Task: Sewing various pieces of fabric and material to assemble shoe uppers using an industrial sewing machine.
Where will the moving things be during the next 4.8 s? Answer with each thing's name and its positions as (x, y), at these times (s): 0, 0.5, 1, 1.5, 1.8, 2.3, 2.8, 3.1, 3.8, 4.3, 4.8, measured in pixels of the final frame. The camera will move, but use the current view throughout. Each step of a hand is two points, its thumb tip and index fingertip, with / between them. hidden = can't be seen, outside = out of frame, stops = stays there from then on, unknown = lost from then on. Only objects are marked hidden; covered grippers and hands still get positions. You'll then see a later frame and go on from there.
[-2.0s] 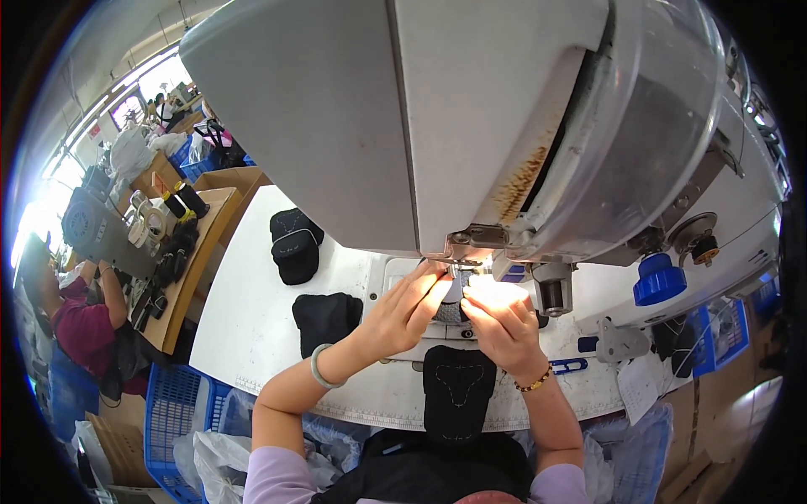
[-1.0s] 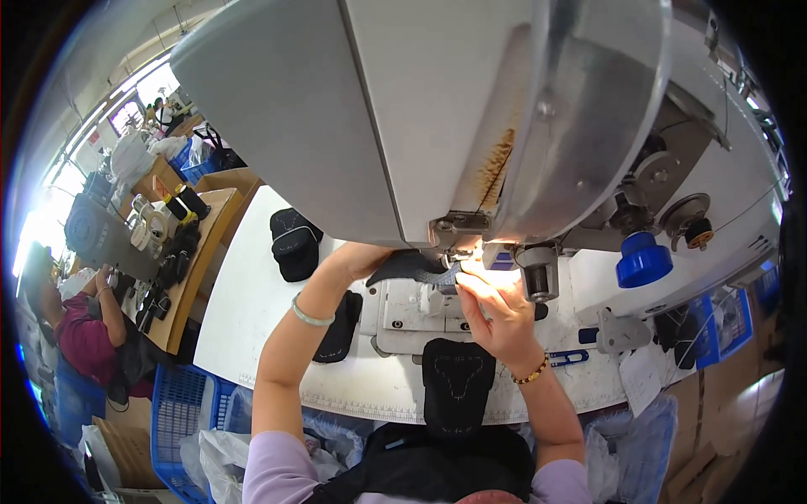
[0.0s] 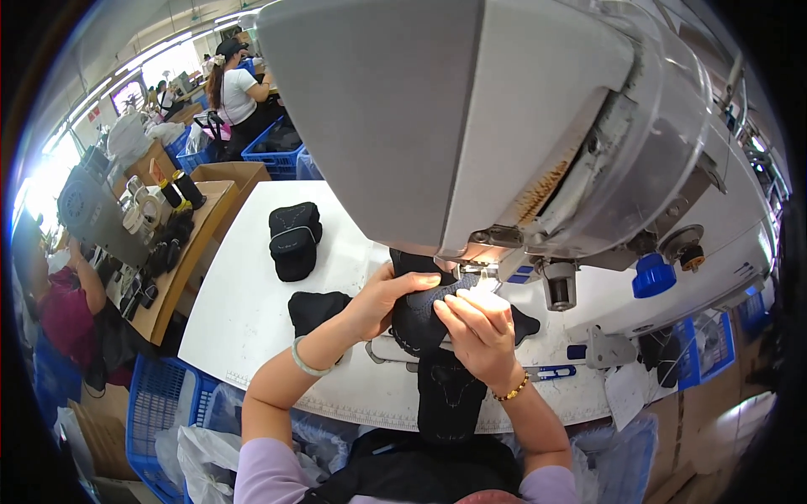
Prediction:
black mesh shoe tongue piece: (426, 302) (435, 306) (452, 313) (451, 305) (445, 306) (447, 299) (390, 251) (319, 324) stops
black mesh shoe tongue piece: (450, 396) (450, 396) (450, 396) (450, 396) (450, 396) (450, 396) (450, 396) (450, 396) (454, 391) (457, 351) (454, 334)
small black T-shaped patch: hidden hidden hidden hidden hidden hidden (516, 325) (516, 325) (518, 321) (460, 351) (459, 330)
left hand: (430, 276)/(438, 274) (435, 290)/(440, 278) (455, 307)/(458, 296) (452, 291)/(449, 278) (438, 280)/(443, 277) (431, 273)/(443, 273) (369, 242)/(378, 242) (299, 314)/(292, 317) (437, 375)/(436, 356) (438, 327)/(445, 321) (458, 332)/(466, 323)
right hand: (450, 321)/(438, 310) (471, 324)/(458, 308) (485, 319)/(480, 303) (484, 317)/(482, 296) (492, 313)/(478, 295) (492, 312)/(483, 295) (564, 283)/(572, 267) (533, 322)/(537, 306) (526, 325)/(533, 314) (467, 358)/(475, 346) (471, 324)/(493, 324)

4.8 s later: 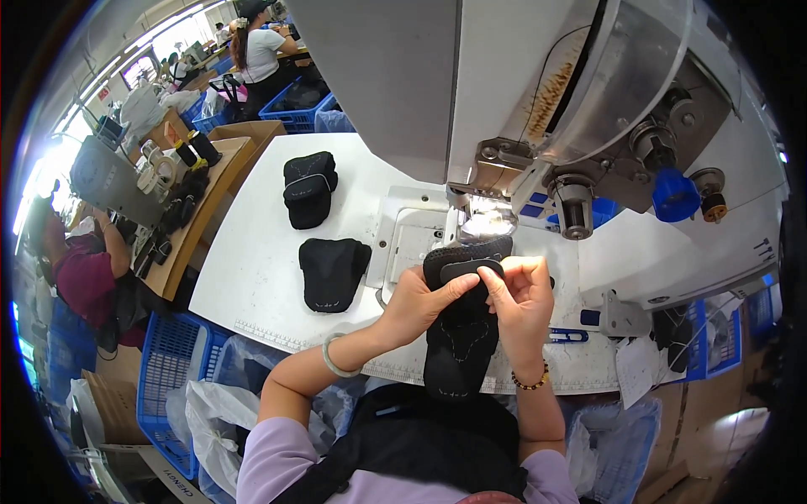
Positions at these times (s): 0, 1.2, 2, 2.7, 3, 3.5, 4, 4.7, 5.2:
black mesh shoe tongue piece: (465, 280) (447, 250) (464, 251) (460, 244) (463, 242) (462, 236) (464, 233) (458, 239) (452, 234)
small black T-shaped patch: (470, 275) (462, 230) (469, 228) (457, 221) (455, 218) (433, 213) (426, 220) (440, 230) (443, 241)
left hand: (470, 279)/(479, 272) (435, 214)/(445, 216) (449, 215)/(455, 220) (449, 207)/(454, 199) (447, 208)/(455, 204) (449, 217)/(456, 215) (449, 220)/(456, 215) (430, 207)/(439, 210) (452, 229)/(454, 219)
right hand: (484, 272)/(506, 273) (471, 273)/(463, 244) (469, 272)/(476, 237) (488, 271)/(474, 238) (503, 272)/(488, 244) (520, 258)/(510, 241) (524, 235)/(523, 237) (521, 228)/(512, 226) (526, 240)/(536, 229)

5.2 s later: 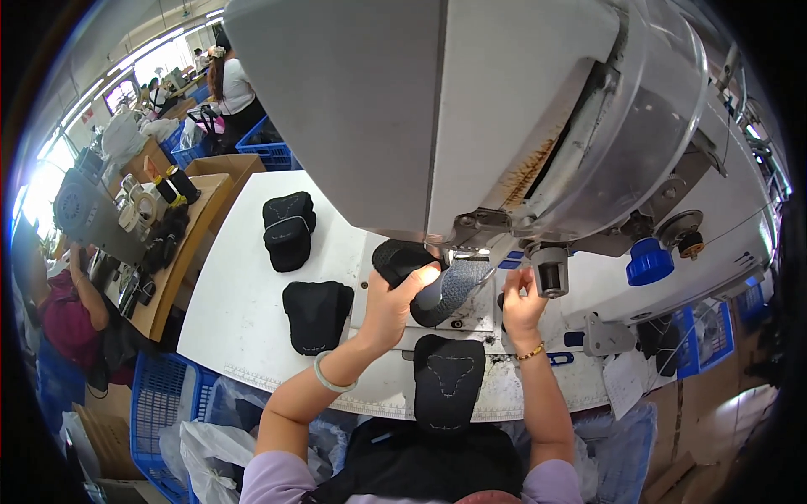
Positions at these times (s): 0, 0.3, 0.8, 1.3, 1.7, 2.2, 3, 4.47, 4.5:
black mesh shoe tongue piece: (432, 277) (434, 283) (442, 281) (446, 277) (449, 284) (445, 278) (439, 270) (449, 273) (449, 273)
small black T-shaped patch: (424, 285) (434, 283) (437, 280) (455, 288) (458, 293) (451, 280) (434, 265) (450, 270) (450, 271)
left hand: (432, 270)/(433, 259) (442, 271)/(441, 259) (396, 280)/(399, 272) (430, 300)/(448, 282) (429, 311)/(454, 290) (423, 287)/(445, 271) (415, 266)/(425, 254) (412, 287)/(433, 269) (412, 285)/(432, 267)
right hand: (505, 269)/(515, 257) (502, 273)/(515, 257) (476, 301)/(464, 291) (476, 296)/(469, 289) (482, 300)/(476, 298) (472, 296)/(465, 287) (463, 285)/(462, 266) stops

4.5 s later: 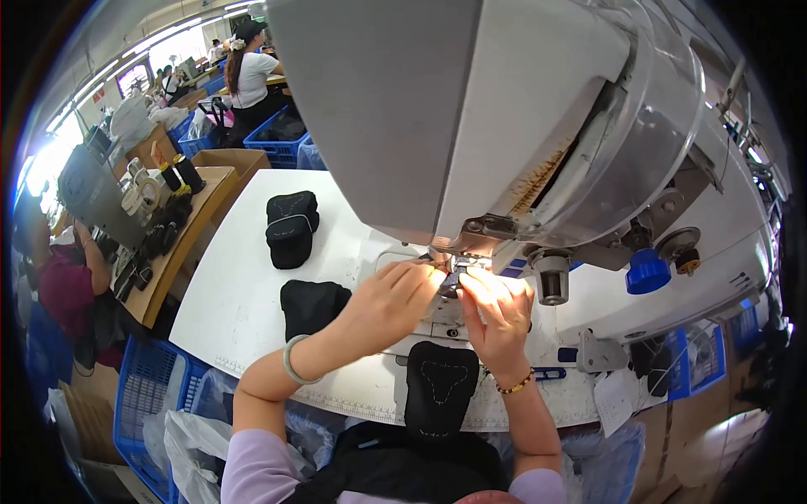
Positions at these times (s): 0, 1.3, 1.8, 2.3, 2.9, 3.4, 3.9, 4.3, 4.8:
black mesh shoe tongue piece: (450, 282) (451, 298) (446, 289) (444, 279) (416, 274) (419, 286) (421, 297) (433, 293) (446, 299)
small black T-shaped patch: (451, 280) (453, 290) (449, 280) (446, 274) (435, 274) (437, 279) (439, 280) (438, 291) (439, 289)
left hand: (413, 292)/(434, 275) (417, 302)/(440, 277) (420, 285)/(436, 263) (420, 281)/(438, 255) (431, 251)/(437, 248) (428, 259)/(437, 258) (425, 266)/(433, 271) (428, 274)/(436, 275) (440, 291)/(447, 288)
right hand: (464, 297)/(466, 281) (460, 325)/(459, 317) (465, 308)/(462, 302) (465, 301)/(460, 286) (466, 294)/(466, 279) (462, 301)/(460, 289) (451, 311)/(446, 299) (467, 315)/(454, 305) (479, 306)/(478, 295)

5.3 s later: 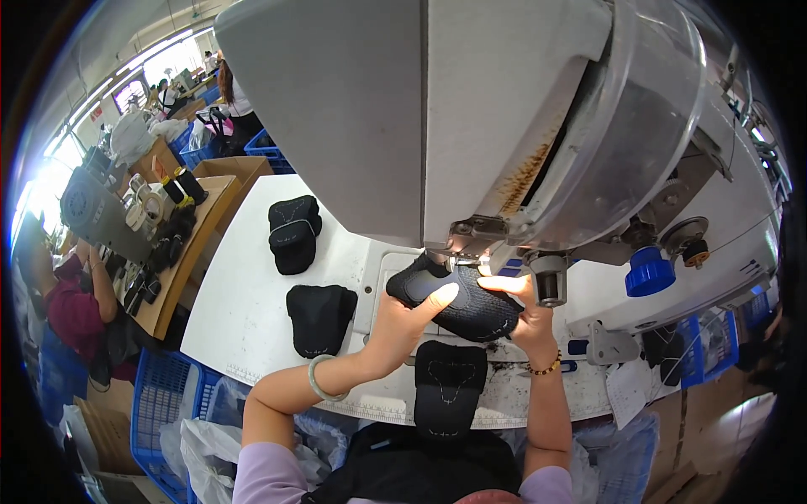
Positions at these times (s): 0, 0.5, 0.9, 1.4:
black mesh shoe tongue piece: (454, 299) (445, 294) (447, 296) (447, 273)
small black T-shaped patch: (441, 289) (436, 269) (436, 270) (440, 255)
left hand: (451, 288)/(451, 281) (431, 269)/(440, 269) (428, 264)/(442, 268) (418, 241)/(429, 240)
right hand: (482, 307)/(486, 283) (493, 300)/(478, 285) (479, 309)/(476, 288) (540, 280)/(541, 268)

